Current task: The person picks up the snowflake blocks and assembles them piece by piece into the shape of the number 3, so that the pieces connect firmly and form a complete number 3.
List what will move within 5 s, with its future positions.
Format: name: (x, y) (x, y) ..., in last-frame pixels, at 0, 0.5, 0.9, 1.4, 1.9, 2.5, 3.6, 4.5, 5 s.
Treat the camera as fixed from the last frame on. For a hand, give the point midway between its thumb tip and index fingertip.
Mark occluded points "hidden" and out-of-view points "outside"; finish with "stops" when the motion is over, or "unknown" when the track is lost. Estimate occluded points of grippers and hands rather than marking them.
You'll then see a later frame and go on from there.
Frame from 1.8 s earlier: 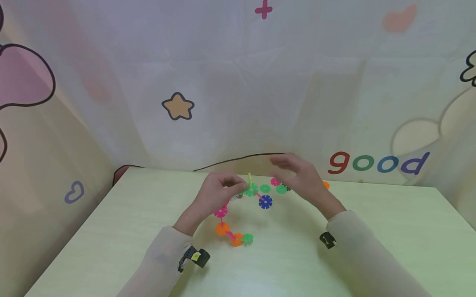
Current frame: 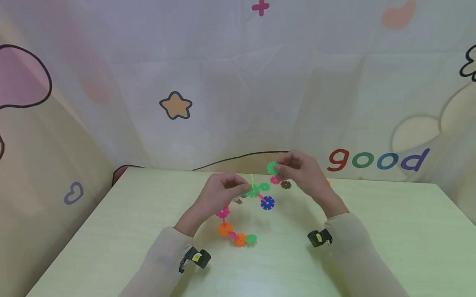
green snowflake block: (273, 168) (266, 166) (261, 171) (259, 176) (258, 179) (254, 173) (249, 179) (250, 182) (250, 183)
right hand: (276, 166) (269, 162) (265, 166) (260, 170) (258, 174) (258, 168) (272, 163) (264, 182) (266, 184)

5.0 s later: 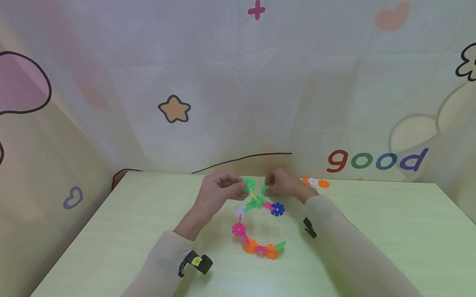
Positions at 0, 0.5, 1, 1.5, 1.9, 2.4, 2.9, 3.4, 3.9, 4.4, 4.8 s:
multicolored snowflake block chain: (257, 201) (258, 202) (259, 203) (260, 208) (259, 209) (257, 209) (254, 208) (259, 207) (261, 206) stops
green snowflake block: (249, 185) (250, 186) (251, 187) (254, 189) (254, 190) (253, 189) (251, 189) (251, 189) (250, 191) (251, 195) (252, 196)
green snowflake block: (265, 189) (263, 181) (262, 178) (261, 178) (258, 179) (256, 180) (254, 180) (253, 179) (250, 181) (249, 185) (250, 186)
right hand: (266, 186) (264, 179) (266, 174) (266, 173) (264, 173) (262, 174) (259, 175) (256, 175) (264, 169) (274, 176) (272, 180)

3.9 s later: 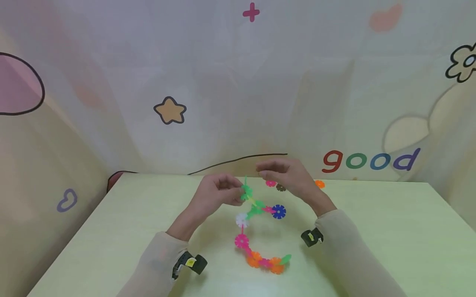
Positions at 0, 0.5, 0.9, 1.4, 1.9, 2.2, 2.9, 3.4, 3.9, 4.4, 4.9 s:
pink snowflake block: (271, 183) (271, 183) (270, 183) (268, 179) (271, 159) (267, 158) (255, 168) (254, 171) (252, 173) stops
right hand: (260, 170) (270, 176) (268, 181) (270, 180) (273, 161) (269, 157) (258, 164) (255, 167) (254, 169) stops

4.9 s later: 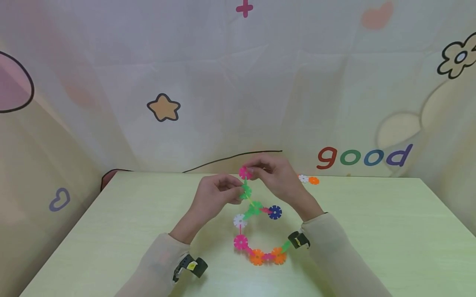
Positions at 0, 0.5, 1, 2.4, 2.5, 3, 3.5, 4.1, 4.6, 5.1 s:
multicolored snowflake block chain: (255, 208) (256, 207) (254, 212) (254, 210) (255, 211) (256, 212) (257, 213) (259, 216) stops
green snowflake block: (245, 191) (246, 191) (242, 196) (241, 196) (241, 197) (242, 198) (244, 199) stops
brown snowflake block: hidden hidden hidden (275, 189) (275, 189) (270, 184) (260, 165) (252, 170) stops
left hand: (245, 186) (245, 185) (241, 179) (239, 177) (239, 178) (241, 178) stops
right hand: (248, 168) (247, 168) (245, 173) (274, 187) (274, 187) (271, 180) (265, 163) (258, 166) stops

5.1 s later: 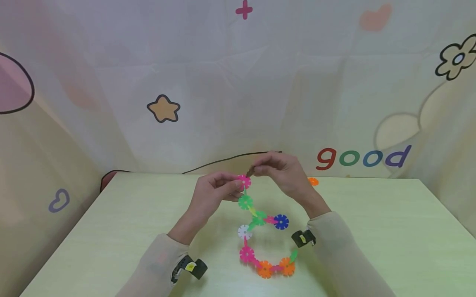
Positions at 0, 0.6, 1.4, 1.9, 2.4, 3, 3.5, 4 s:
multicolored snowflake block chain: (258, 219) (257, 222) (255, 226) (256, 223) (258, 216) (264, 213) stops
brown snowflake block: (250, 172) (249, 175) (247, 178) (245, 176) (238, 174) stops
right hand: (256, 168) (253, 172) (251, 176) (248, 174) (263, 160) (285, 175) (288, 183) (287, 172)

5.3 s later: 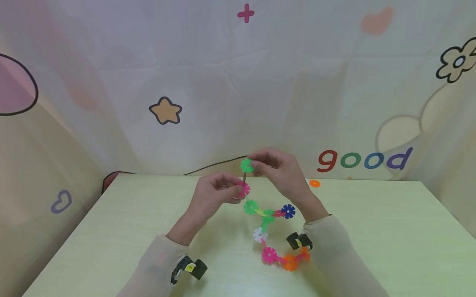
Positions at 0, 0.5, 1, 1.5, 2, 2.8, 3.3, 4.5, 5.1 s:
multicolored snowflake block chain: (268, 216) (268, 217) (267, 216) (267, 219) (267, 218) (266, 224) (267, 225) stops
green snowflake block: (251, 207) (252, 208) (251, 206) (250, 209) (250, 209) (247, 217) stops
green snowflake block: (248, 199) (248, 199) (247, 198) (246, 201) (246, 200) (242, 210) stops
pink snowflake block: (244, 190) (244, 190) (244, 189) (243, 191) (241, 191) (236, 200) stops
brown snowflake block: (245, 177) (245, 178) (244, 177) (244, 181) (243, 180) (237, 190) stops
green snowflake block: (247, 166) (247, 166) (246, 168) (245, 172) (243, 170) (237, 179) stops
white snowflake block: (305, 181) (305, 181) (305, 181) (305, 181) (305, 181) (305, 181) (305, 181) (287, 173) (260, 169)
left hand: (244, 184) (244, 184) (244, 184) (244, 185) (242, 180) stops
right hand: (253, 161) (253, 162) (251, 164) (249, 169) (248, 168) (273, 158) (296, 171) (289, 171) (265, 168)

